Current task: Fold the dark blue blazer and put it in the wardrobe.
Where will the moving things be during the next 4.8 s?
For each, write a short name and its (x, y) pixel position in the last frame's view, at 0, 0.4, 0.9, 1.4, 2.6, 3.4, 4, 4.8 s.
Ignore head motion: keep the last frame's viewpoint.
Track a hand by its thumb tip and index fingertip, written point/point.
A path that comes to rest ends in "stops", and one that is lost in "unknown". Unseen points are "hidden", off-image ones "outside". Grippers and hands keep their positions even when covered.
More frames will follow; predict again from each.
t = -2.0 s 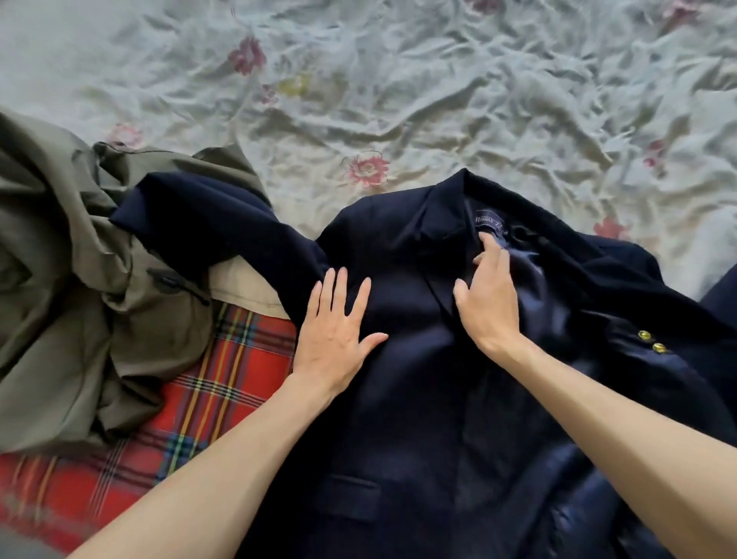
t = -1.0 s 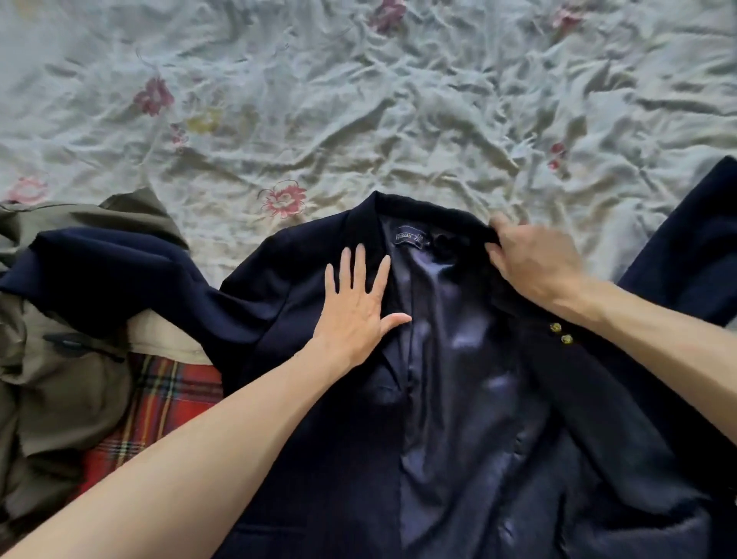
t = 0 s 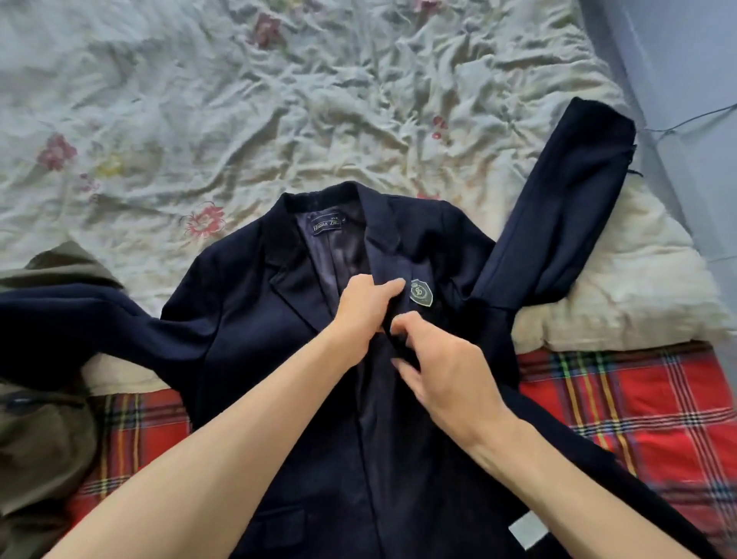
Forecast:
dark blue blazer: (363, 386) (353, 392) (353, 396) (369, 420) (373, 450) (366, 408) (352, 375) (362, 409)
left hand: (405, 274)/(402, 293) (366, 267)/(361, 283) (393, 414)/(394, 423) (377, 428)/(383, 437) (360, 408)/(354, 437) (364, 355)/(347, 318) (381, 336)/(359, 295) (379, 401)/(354, 361)
right hand: (394, 363)/(393, 329) (469, 442)/(456, 411) outside/(488, 558) outside outside (440, 409)/(439, 375) (421, 218)/(434, 196) (523, 501)/(511, 495)

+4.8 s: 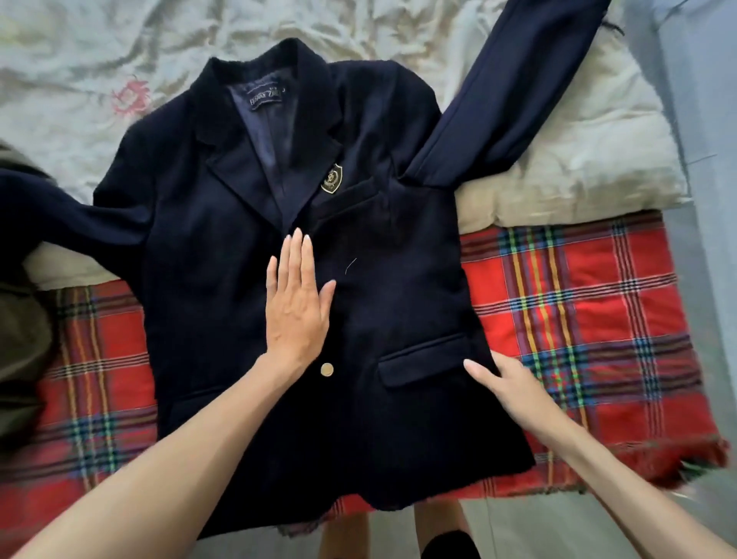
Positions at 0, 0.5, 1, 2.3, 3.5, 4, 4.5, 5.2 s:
dark blue blazer: (311, 288) (315, 297) (327, 287) (296, 296) (298, 281) (307, 288) (308, 291) (281, 282)
left hand: (327, 280)/(301, 242) (313, 323)/(307, 286) (397, 273)/(357, 206) (153, 284)/(147, 264) (290, 273)/(258, 240) (333, 290)/(303, 256) (254, 353)/(218, 327) (33, 223)/(58, 222)
right hand: (463, 365)/(455, 362) (503, 447)/(504, 419) (520, 98)/(556, 96) (388, 203)/(387, 206) (370, 172)/(387, 114) (345, 185)/(345, 131) (323, 264)/(310, 222) (127, 216)/(122, 191)

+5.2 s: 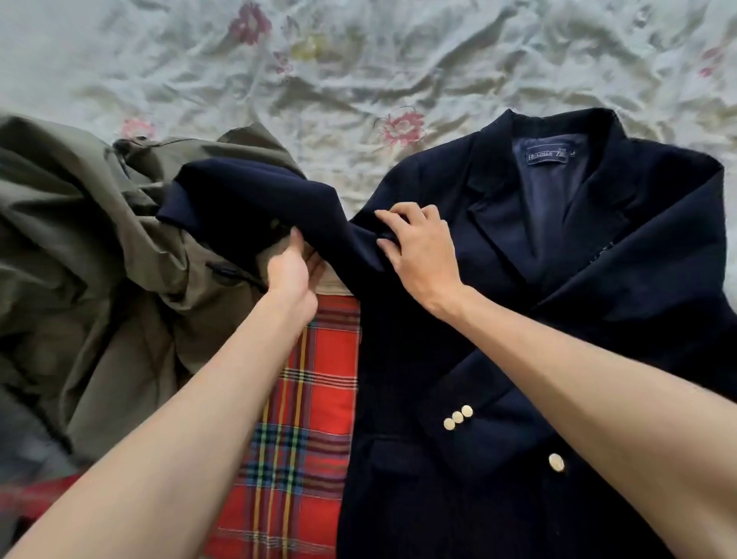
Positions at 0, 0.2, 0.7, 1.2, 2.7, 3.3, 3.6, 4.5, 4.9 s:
dark blue blazer: (536, 352) (522, 340) (509, 336) (544, 346) (548, 379) (540, 376) (557, 378) (544, 356) (548, 350)
left hand: (297, 228)/(312, 231) (321, 217)/(325, 229) (258, 227)/(286, 225) (357, 201)/(337, 207) (394, 293)/(400, 303) (401, 317)/(390, 319) (442, 275)/(418, 228) (443, 235)/(411, 193) (428, 177)/(422, 174)
right hand: (383, 242)/(381, 216) (357, 224)/(352, 230) (386, 197)/(391, 195) (478, 240)/(456, 220) (685, 426)/(675, 451) (638, 398)/(651, 377) (510, 364)/(526, 322) (629, 345)/(645, 320) (696, 203)/(702, 196)

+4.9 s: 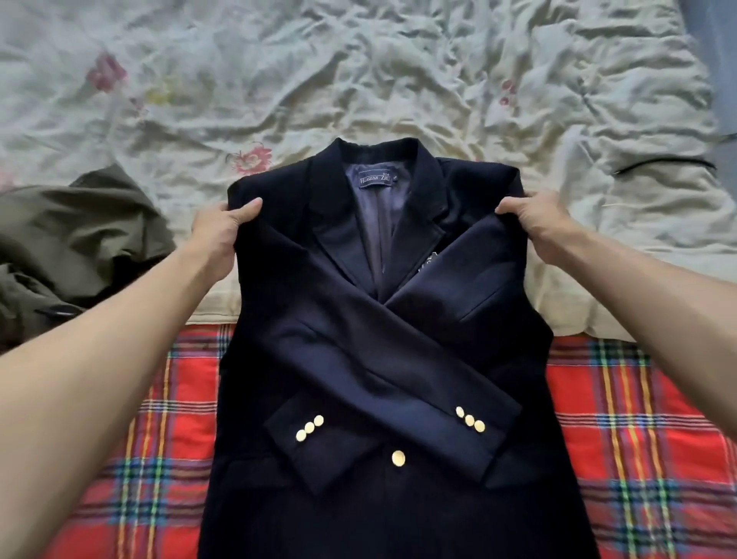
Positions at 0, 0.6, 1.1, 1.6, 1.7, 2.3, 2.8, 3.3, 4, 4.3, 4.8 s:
dark blue blazer: (389, 357) (397, 510) (389, 507) (390, 510) (387, 500) (397, 491) (395, 494) (387, 511) hidden hidden hidden
left hand: (265, 207)/(265, 204) outside (239, 514)/(234, 528) (367, 416)/(351, 364) (369, 425)/(355, 373) (256, 350)/(235, 374) (319, 528)/(301, 471) (255, 551)/(234, 558) unknown
right hand: (495, 213)/(495, 207) outside/(546, 534) (535, 527)/(528, 542) (395, 413)/(402, 366) (393, 418)/(396, 372) (523, 338)/(537, 346) (500, 509)/(516, 461) (529, 536)/(542, 548) unknown

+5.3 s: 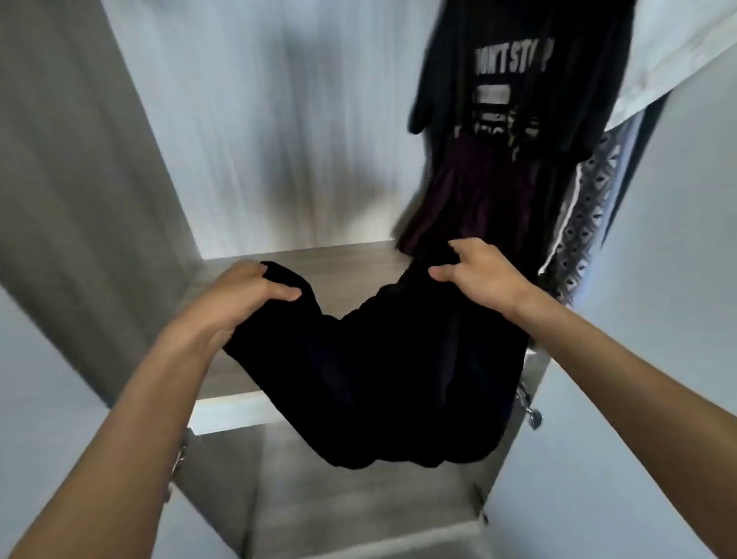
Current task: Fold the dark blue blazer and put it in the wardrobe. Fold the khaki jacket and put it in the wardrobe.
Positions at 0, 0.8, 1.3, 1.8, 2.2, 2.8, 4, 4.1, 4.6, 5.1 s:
dark blue blazer: (391, 369) (258, 248) (271, 306) (250, 318) (256, 303) (255, 305) (230, 287) (230, 287) hidden hidden
left hand: (301, 293)/(293, 287) (205, 275)/(199, 281) (203, 350)/(198, 366) (196, 366)/(186, 379) (189, 347)/(134, 354) (213, 330)/(183, 356) (292, 272)/(289, 273) (323, 282)/(320, 283) (649, 515)/(655, 507) unknown
right hand: (428, 271)/(435, 274) (261, 199)/(252, 194) (279, 262)/(281, 262) (247, 268)/(251, 262) (252, 265)/(250, 252) (257, 296)/(256, 295) (314, 273)/(313, 276) (342, 283)/(340, 284) outside unknown

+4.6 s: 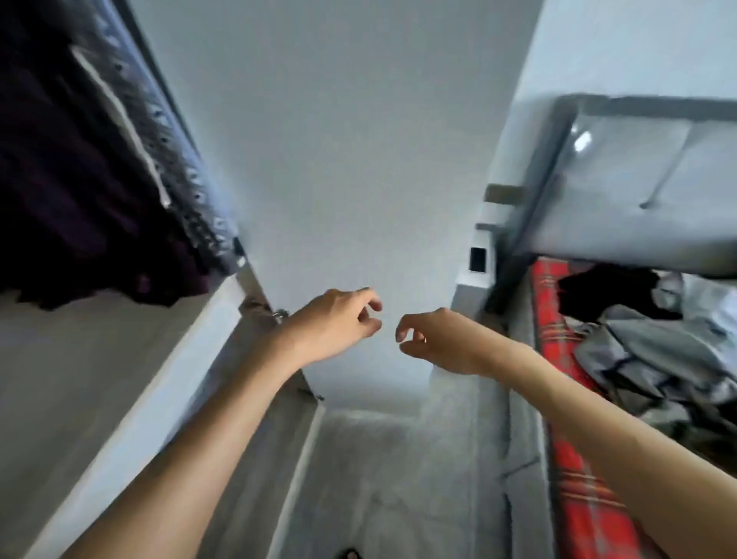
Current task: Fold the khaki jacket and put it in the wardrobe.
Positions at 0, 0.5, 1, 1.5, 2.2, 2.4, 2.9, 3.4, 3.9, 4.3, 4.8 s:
khaki jacket: (691, 436) (691, 436) (691, 436) outside hidden hidden hidden hidden hidden hidden hidden
left hand: (379, 320)/(379, 311) outside outside outside unknown
right hand: (400, 344)/(395, 343) outside outside outside unknown

